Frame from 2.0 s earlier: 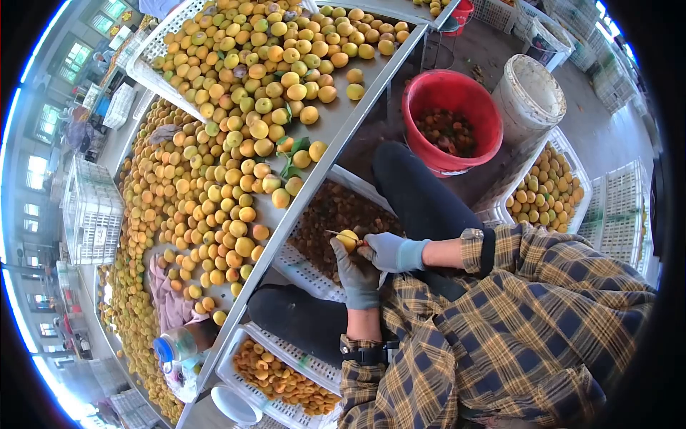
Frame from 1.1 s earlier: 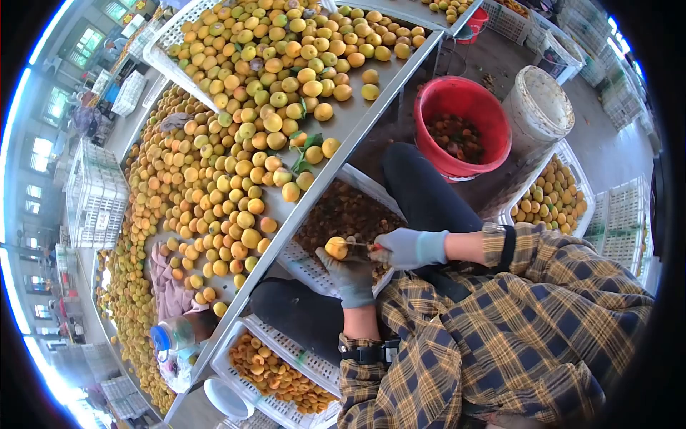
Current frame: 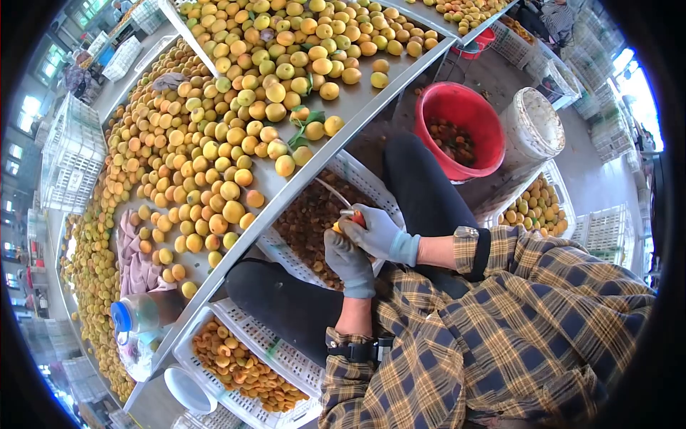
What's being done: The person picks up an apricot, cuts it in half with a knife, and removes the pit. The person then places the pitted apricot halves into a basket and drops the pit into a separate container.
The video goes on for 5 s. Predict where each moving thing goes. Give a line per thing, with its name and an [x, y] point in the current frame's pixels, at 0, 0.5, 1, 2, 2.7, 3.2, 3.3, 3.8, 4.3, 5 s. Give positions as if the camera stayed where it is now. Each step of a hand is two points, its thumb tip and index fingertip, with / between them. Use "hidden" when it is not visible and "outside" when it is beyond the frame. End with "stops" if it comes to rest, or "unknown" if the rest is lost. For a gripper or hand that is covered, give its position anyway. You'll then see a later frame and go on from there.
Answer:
red-handled curved knife: [347, 211] [374, 171] [340, 160] [387, 157] [369, 199] [367, 249] [370, 252] [326, 186] [292, 116] [366, 83]
yellow apricot: [340, 226] [337, 236] [346, 242] [370, 246] [363, 240] [350, 242] [347, 249] hidden hidden hidden
orange-yellow apricot: [300, 115] [300, 115] [300, 115] [300, 115] [300, 115] [300, 115] [300, 115] [300, 115] [312, 127] [331, 148]
sprig of green leaves: [305, 128] [305, 128] [305, 128] [305, 128] [305, 128] [305, 128] [305, 128] [305, 128] [303, 133] [379, 148]
left hand: [330, 234]/[348, 230] [311, 232]/[335, 216] [315, 234]/[351, 231] [350, 234]/[358, 223] [332, 224]/[364, 221] [321, 234]/[351, 227] [320, 240]/[349, 232] [194, 358]/[199, 346] [185, 329]/[189, 317] [350, 129]/[351, 113]
right hand: [342, 225]/[346, 219] [367, 172]/[362, 193] [324, 183]/[317, 195] [366, 166]/[370, 186] [366, 219]/[359, 206] [371, 259]/[363, 243] [372, 270]/[365, 254] [334, 201]/[324, 185] [306, 119]/[306, 113] [364, 107]/[355, 106]

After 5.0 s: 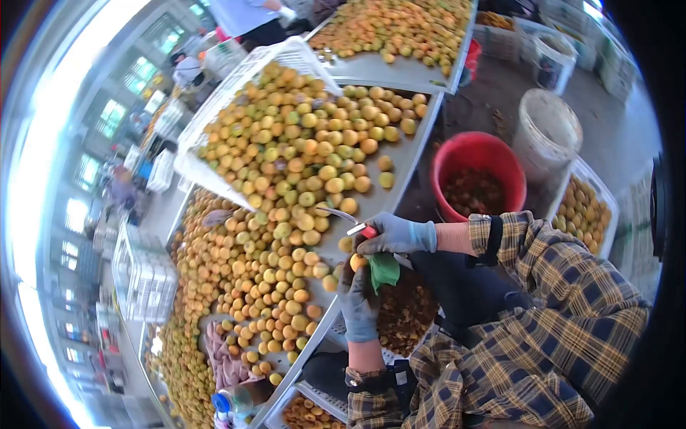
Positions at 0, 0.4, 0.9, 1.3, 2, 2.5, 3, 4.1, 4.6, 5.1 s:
red-handled curved knife: [358, 227] [445, 193] [486, 177] [493, 172] [495, 170] [491, 167] [494, 178] [403, 324] [398, 318] [400, 315]
orange-yellow apricot: [358, 262] [416, 220] [462, 200] [464, 203] [471, 200] [455, 196] [429, 219] [383, 318] [376, 307] [384, 305]
sprig of green leaves: [383, 269] [458, 228] [494, 209] [498, 205] [500, 203] [489, 179] hidden hidden hidden hidden
left hand: [355, 269]/[355, 252] [447, 214]/[434, 198] [486, 193]/[480, 176] [488, 192]/[480, 179] [486, 196]/[481, 178] [472, 188]/[466, 173] [456, 211]/[448, 194] [374, 333]/[373, 314] [363, 320]/[378, 307] [370, 315]/[382, 302]
right hand: [360, 251]/[356, 247] [447, 212]/[441, 202] [491, 187]/[496, 184] [496, 182]/[494, 180] [493, 189]/[493, 191] [490, 174]/[491, 167] [496, 185]/[495, 180] [408, 334]/[410, 323] [400, 328]/[406, 321] [401, 325]/[408, 320]

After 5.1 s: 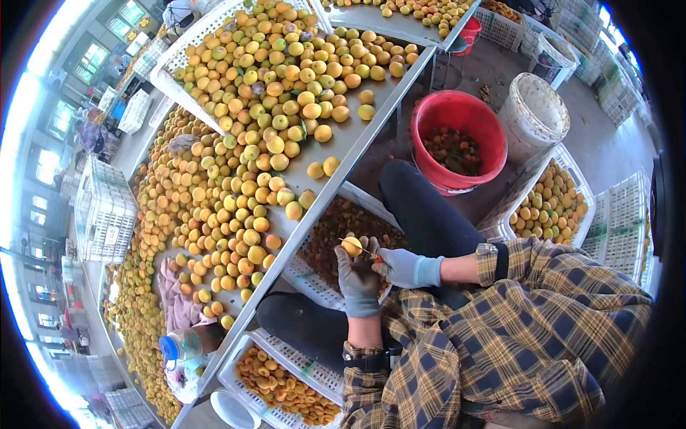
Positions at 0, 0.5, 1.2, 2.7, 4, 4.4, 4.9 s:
red-handled curved knife: [371, 254] [369, 254] [363, 257] [355, 257] [353, 251] [343, 260] [346, 249]
left hand: [337, 249]/[352, 236] [338, 251]/[356, 239] [336, 255]/[355, 247] [344, 260]/[363, 251] [336, 255]/[351, 241] [349, 260]/[342, 252] [358, 264]/[339, 256]
right hand: [373, 265]/[379, 262] [372, 265]/[379, 259] [365, 266]/[376, 273] [378, 268]/[368, 252] [351, 263]/[348, 249] [352, 270]/[351, 261] [342, 258]/[349, 256]

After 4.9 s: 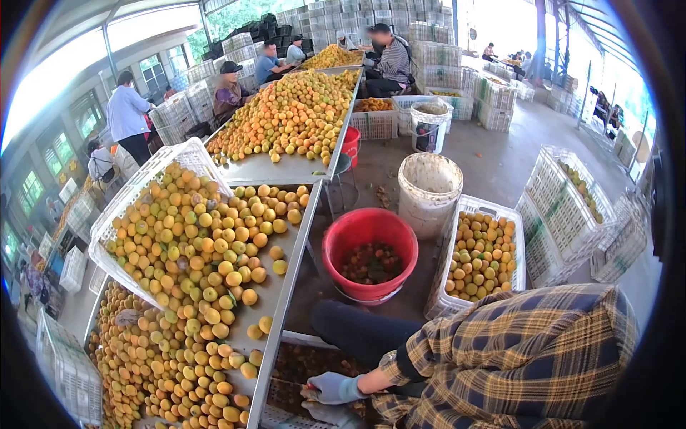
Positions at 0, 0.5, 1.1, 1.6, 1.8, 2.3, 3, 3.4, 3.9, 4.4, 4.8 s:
red-handled curved knife: [305, 386] [299, 386] [283, 350] [286, 356] [290, 350] [280, 346] [304, 357] [307, 360] [316, 377] [324, 390] [327, 391]
orange-yellow apricot: hidden [302, 398] [316, 395] [328, 392] [330, 394] [305, 395] hidden hidden hidden hidden hidden
yellow apricot: [249, 370] [249, 370] [249, 370] [249, 370] [249, 370] [249, 370] [249, 370] [246, 369] [287, 390] [302, 400] [301, 397]
left hand: [323, 394]/[304, 394] [295, 403]/[290, 388] [297, 396]/[312, 381] [316, 389]/[314, 385] [335, 384]/[311, 389] [287, 396]/[297, 382] outside [251, 367]/[241, 368] [284, 398]/[282, 382] [283, 404]/[299, 390] [283, 405]/[293, 386]
right hand: [305, 394]/[311, 391] [304, 395]/[309, 400] [281, 366]/[282, 372] [283, 368]/[289, 376] [283, 359]/[292, 369] [278, 361]/[283, 365] [307, 362]/[306, 369] [310, 364]/[312, 370] [322, 384]/[326, 383] [330, 397]/[337, 394] [332, 398]/[339, 396]

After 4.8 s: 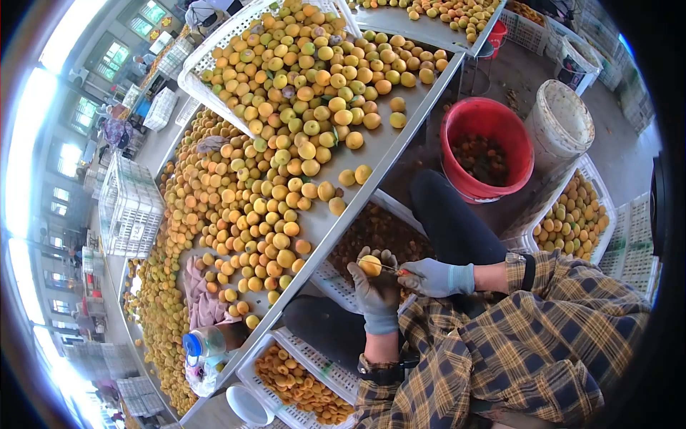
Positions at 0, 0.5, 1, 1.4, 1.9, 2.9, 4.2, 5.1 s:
red-handled curved knife: [397, 271] [391, 259] [386, 258] [387, 264] [383, 262] [387, 260] [375, 256] [376, 246]
left hand: [347, 268]/[367, 251] [367, 257]/[373, 242] [362, 259]/[377, 250] [357, 260]/[371, 255] [361, 259]/[371, 254] [369, 258]/[374, 249] [361, 267]/[387, 266] [349, 269]/[364, 254]
right hand: [398, 281]/[404, 281] [393, 269]/[399, 272] [388, 272]/[392, 272] [386, 275]/[393, 273] [383, 272]/[391, 271] [388, 270]/[395, 267] [382, 274]/[374, 253] [378, 254]/[372, 261]

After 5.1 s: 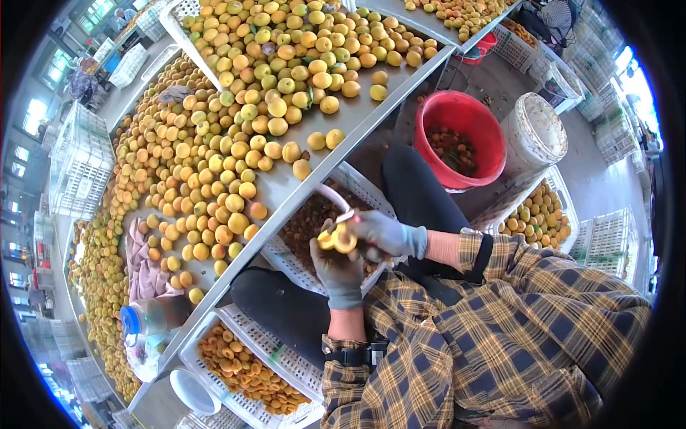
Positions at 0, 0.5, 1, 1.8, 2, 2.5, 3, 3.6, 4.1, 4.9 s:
red-handled curved knife: [346, 216] [364, 197] [362, 242] [404, 169] [406, 170] [373, 220] [391, 166] [354, 231] [385, 164] [434, 144]
yellow apricot: [338, 239] [353, 251] [354, 247] [352, 240] [359, 238] [361, 237] [364, 237] [363, 204] [332, 192] [275, 262]
left hand: [311, 241]/[329, 225] [332, 237]/[351, 225] [359, 243]/[345, 228] [346, 231]/[353, 223] [380, 234]/[350, 223] [355, 229]/[347, 219] [381, 239]/[349, 220] [378, 213]/[360, 197] [348, 187]/[338, 176] [295, 261]/[260, 245]
right hand: [348, 224]/[339, 232] [354, 220]/[343, 219] [364, 250]/[358, 238] [385, 173]/[380, 191] [385, 170]/[377, 196] [358, 235]/[358, 229] [372, 170]/[373, 190] [350, 251]/[347, 243] [373, 177]/[368, 162] [427, 153]/[424, 154]

